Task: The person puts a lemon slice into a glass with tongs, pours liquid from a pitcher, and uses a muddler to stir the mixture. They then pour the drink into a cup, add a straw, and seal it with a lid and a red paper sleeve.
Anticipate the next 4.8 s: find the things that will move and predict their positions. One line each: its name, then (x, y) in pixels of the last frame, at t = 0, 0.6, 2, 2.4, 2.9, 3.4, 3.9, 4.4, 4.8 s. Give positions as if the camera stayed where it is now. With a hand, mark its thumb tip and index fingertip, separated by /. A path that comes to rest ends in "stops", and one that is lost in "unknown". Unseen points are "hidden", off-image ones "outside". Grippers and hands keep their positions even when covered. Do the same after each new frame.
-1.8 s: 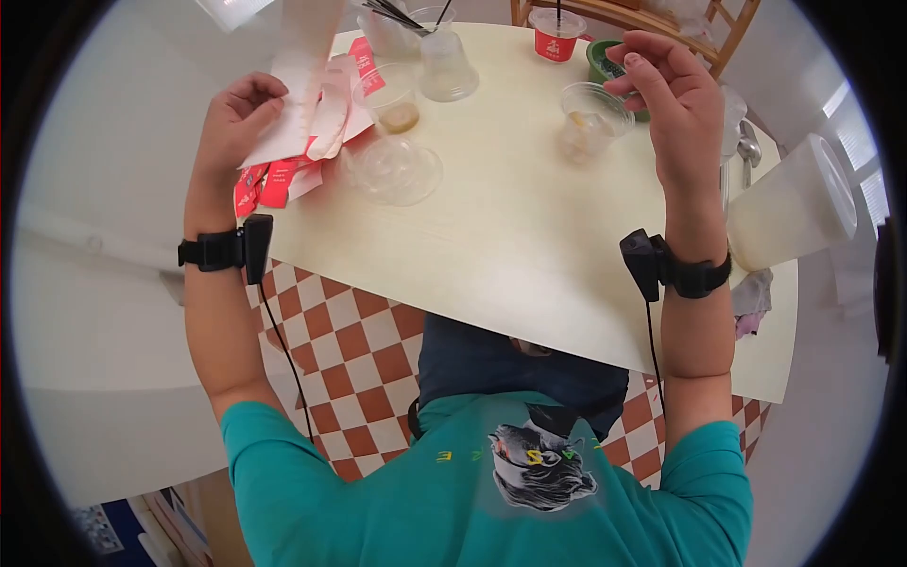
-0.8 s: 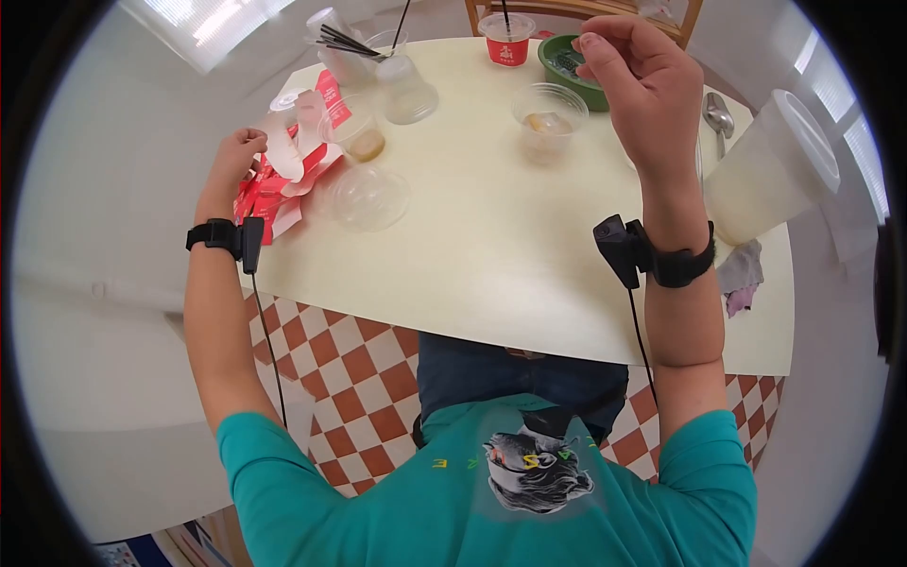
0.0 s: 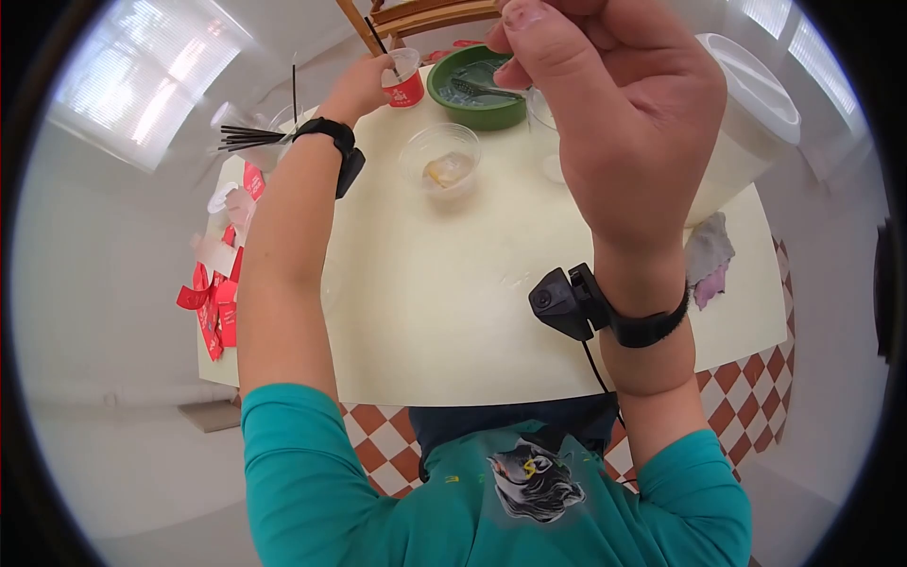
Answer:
red and white paper sleeve: (404, 92) (399, 97) (427, 304) (428, 303) (429, 301) (431, 301) (424, 304) (412, 298) (381, 300)
clear plastic cup: (401, 77) (397, 81) (411, 281) (412, 280) (409, 277) (407, 275) (407, 276) (400, 273) (371, 275)
clear plastic cup lid: (400, 64) (395, 68) (402, 271) (404, 270) (400, 269) (402, 269) (403, 267) (379, 259) (357, 254)
black straw: (380, 43) (372, 47) (379, 254) (298, 217) (238, 114) (260, 135) hidden hidden hidden
left hand: (384, 90)/(392, 65) (373, 83)/(382, 77) (371, 221)/(372, 209) (222, 175)/(231, 168) (214, 106)/(214, 106) (237, 119)/(231, 115) (343, 221)/(326, 196) (377, 302)/(370, 285) (353, 295)/(345, 287)
right hand: (512, 9)/(496, 12) (479, 33)/(468, 29) (420, 263)/(413, 244) (418, 261)/(403, 232) (419, 267)/(406, 237) (424, 267)/(409, 236) (455, 276)/(439, 218) (416, 291)/(361, 207) (371, 295)/(340, 196)

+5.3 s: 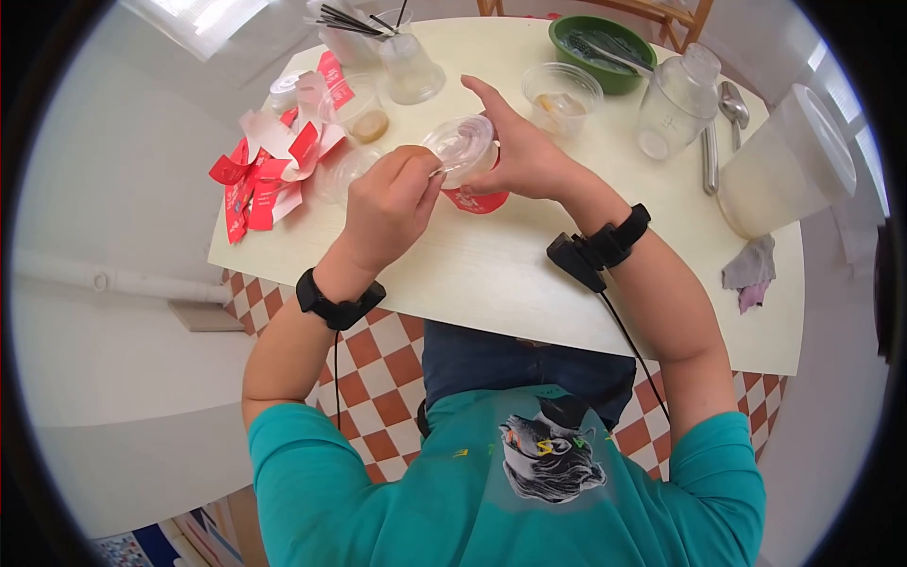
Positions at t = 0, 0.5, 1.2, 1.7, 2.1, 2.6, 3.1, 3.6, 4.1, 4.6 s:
red and white paper sleeve: (476, 198) (479, 198) (467, 190) (474, 126) (449, 98) (441, 100) stops
clear plastic cup: (471, 170) (465, 163) (461, 151) (493, 75) (583, 25) (589, 63) (569, 75) (556, 62) (561, 64) (572, 53)
clear plastic cup lid: (458, 147) (366, 126) (371, 171) (358, 172) stops
left hand: (437, 176)/(435, 165) (368, 148)/(364, 148) (371, 208)/(357, 183) (507, 152)/(490, 75) (481, 122)/(452, 69) (477, 123)/(446, 69) (477, 120)/(443, 72) unknown
right hand: (463, 192)/(462, 82) (469, 189)/(464, 97) (467, 178)/(460, 90) (490, 109)/(526, 15) (568, 43)/outside (590, 94)/(605, 18) (592, 78)/(542, 39) (581, 59)/(513, 36) (584, 79)/(524, 29) (588, 81)/(540, 22)

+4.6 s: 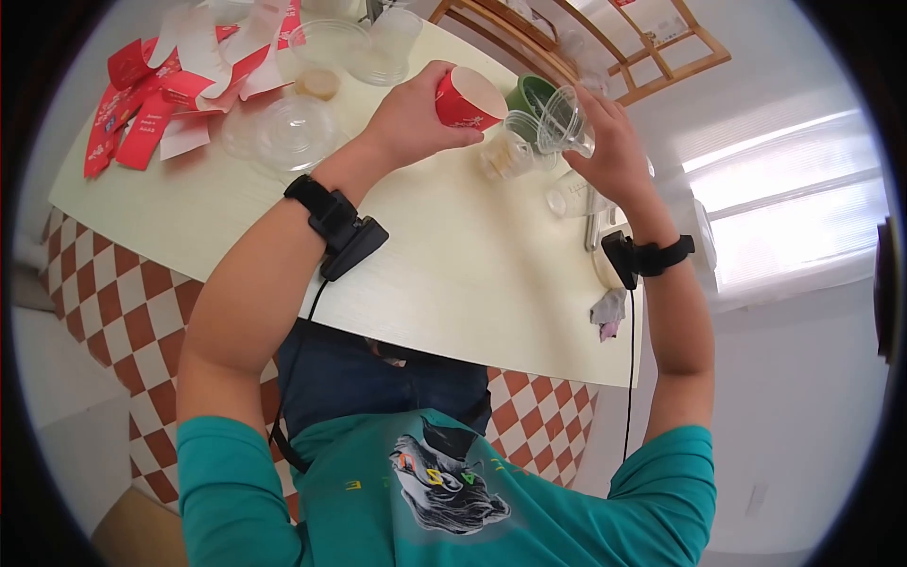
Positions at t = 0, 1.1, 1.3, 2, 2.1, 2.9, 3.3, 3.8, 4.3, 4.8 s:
red and white paper sleeve: (466, 102) (467, 113) (466, 114) (454, 98) (458, 101) (483, 170) (485, 166) (477, 171) (486, 162) (481, 157)
clear plastic cup: (565, 122) (374, 46) (375, 47) (401, 53) stops
left hand: (474, 135)/(458, 78) (471, 152)/(451, 89) (470, 151)/(449, 90) (476, 136)/(443, 78) (479, 135)/(443, 78) (479, 142)/(466, 147) (472, 154)/(468, 155) (468, 154)/(471, 158) (475, 145)/(466, 151) (469, 139)/(458, 146)
right hand: (571, 150)/(573, 93) (394, 23)/(370, 8) (404, 23)/(366, 11) (469, 106)/(478, 90) (467, 123)/(474, 114) (502, 168)/(515, 176) (501, 160)/(509, 170) (494, 168)/(500, 171) (504, 156)/(507, 151) (487, 189)/(505, 136)

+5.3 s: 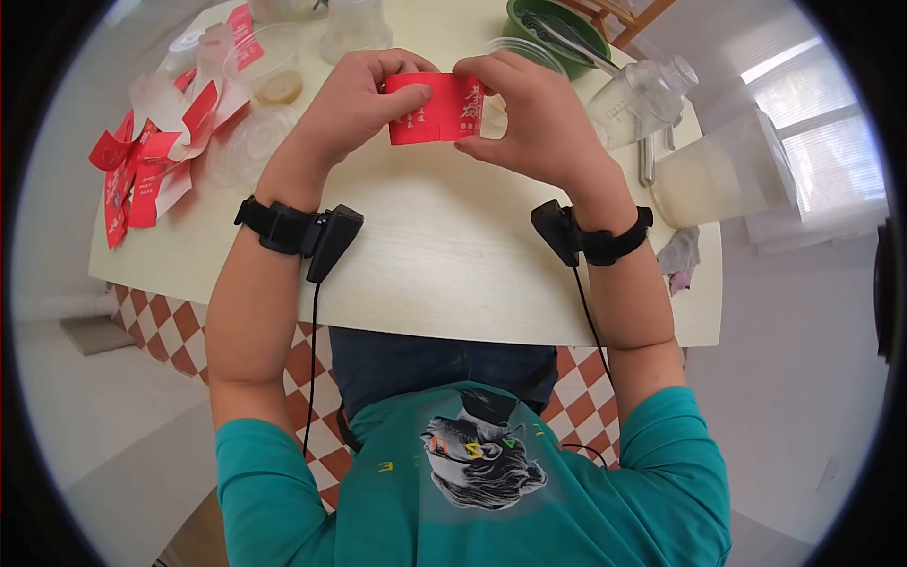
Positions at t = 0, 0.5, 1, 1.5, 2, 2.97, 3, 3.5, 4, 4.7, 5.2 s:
red and white paper sleeve: (435, 108) (437, 114) (426, 102) (443, 60) (137, 60) (170, 98) stops
clear plastic shaker: (641, 101) (641, 101) (641, 101) (641, 101) (641, 101) (641, 102) (640, 102) (644, 144) outside outside outside
left hand: (424, 91)/(413, 101) (425, 107)/(411, 112) (412, 90)/(404, 96) (329, 120)/(315, 108) (132, 91)/(139, 77) (139, 107)/(134, 108) (138, 107)/(132, 107) (134, 97)/(131, 87) (173, 137)/(173, 111) (322, 118)/(314, 81) (507, 93)/(462, 29)
right hand: (465, 131)/(462, 79) (480, 134)/(464, 80) (488, 129)/(460, 68) (603, 71)/outside (592, 41)/(603, 21) (624, 107)/(704, 76) (623, 107)/(702, 75) (626, 173)/(681, 102) outside outside (799, 161)/(799, 152)

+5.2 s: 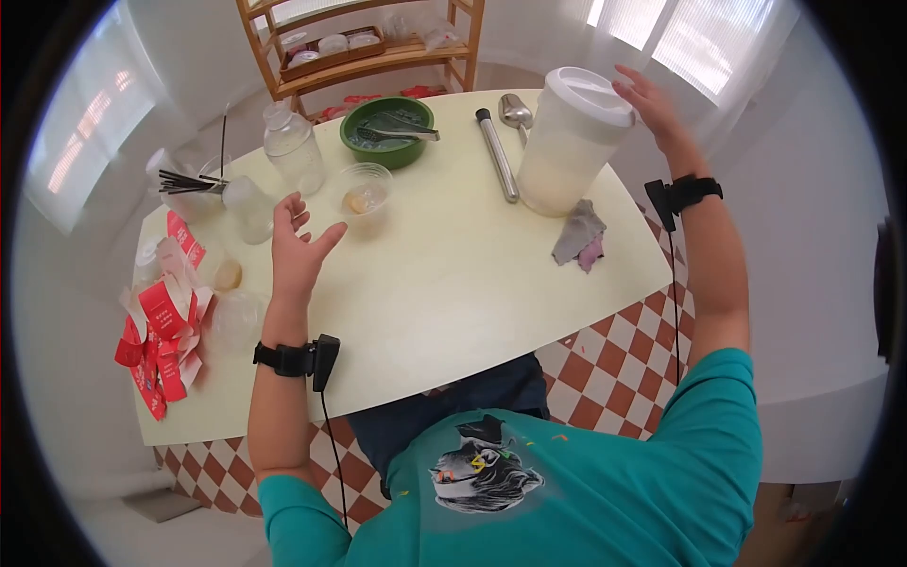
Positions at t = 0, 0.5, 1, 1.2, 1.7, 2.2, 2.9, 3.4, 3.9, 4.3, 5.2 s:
translucent plastic pitcher: (570, 149) (575, 154) (546, 198) (516, 214) (457, 236) (459, 235) (464, 232) (464, 232) (466, 225) (464, 216) (464, 216)
white pitcher lid: (588, 96) (593, 106) (572, 150) (536, 168) (462, 185) (462, 185) (460, 183) (457, 188) (459, 131) (567, 140) (561, 166)
left hand: (342, 226)/(301, 196) (380, 231)/(334, 196) (412, 271)/(370, 226) (447, 298)/(402, 230) (360, 200)/(382, 156) (385, 196)/(401, 157) (388, 202)/(402, 159) (387, 195)/(397, 157) (388, 197)/(401, 158) (373, 201)/(387, 168) (386, 214)/(339, 185)
right hand: (615, 77)/(620, 65) (626, 117)/(601, 85) (615, 159)/(582, 118) (584, 176)/(563, 130) (508, 177)/(493, 133) (482, 198)/(471, 168) (487, 187)/(466, 167) (462, 190)/(483, 162) (479, 119)/(496, 107) (561, 121)/(577, 124) (557, 156)/(566, 148)

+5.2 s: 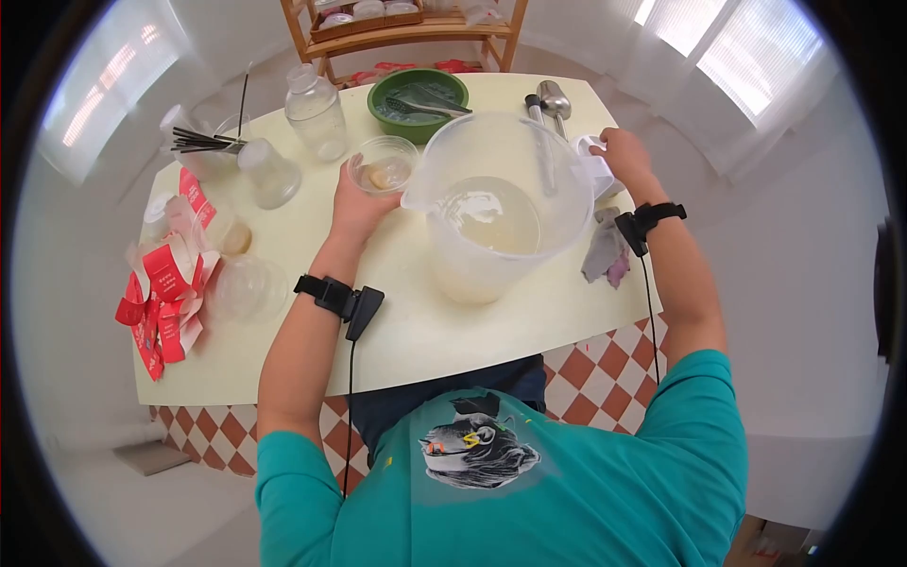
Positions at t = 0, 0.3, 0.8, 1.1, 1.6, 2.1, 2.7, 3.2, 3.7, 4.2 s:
clear plastic cup with lemon slices: (383, 169) (381, 169) (361, 173) (347, 163) (368, 116) (387, 99) (411, 97) (423, 101) (435, 106) (453, 121)
metal scoop: (554, 102) (554, 102) (541, 94) (547, 87) outside (462, 54) (484, 72) (517, 88) (545, 99) (571, 111)
left hand: (409, 193)/(362, 156) (406, 188)/(371, 161) (386, 199)/(352, 160) (371, 198)/(340, 144) (382, 166)/(359, 95) (389, 157)/(384, 78) (410, 156)/(407, 72) (414, 161)/(418, 66) (420, 162)/(427, 60) (428, 168)/(443, 68)
right hand: (594, 153)/(603, 146) (574, 136)/(570, 127) (559, 139)/(557, 133) (572, 99)/(571, 93) outside outside outside outside outside outside/(628, 8)

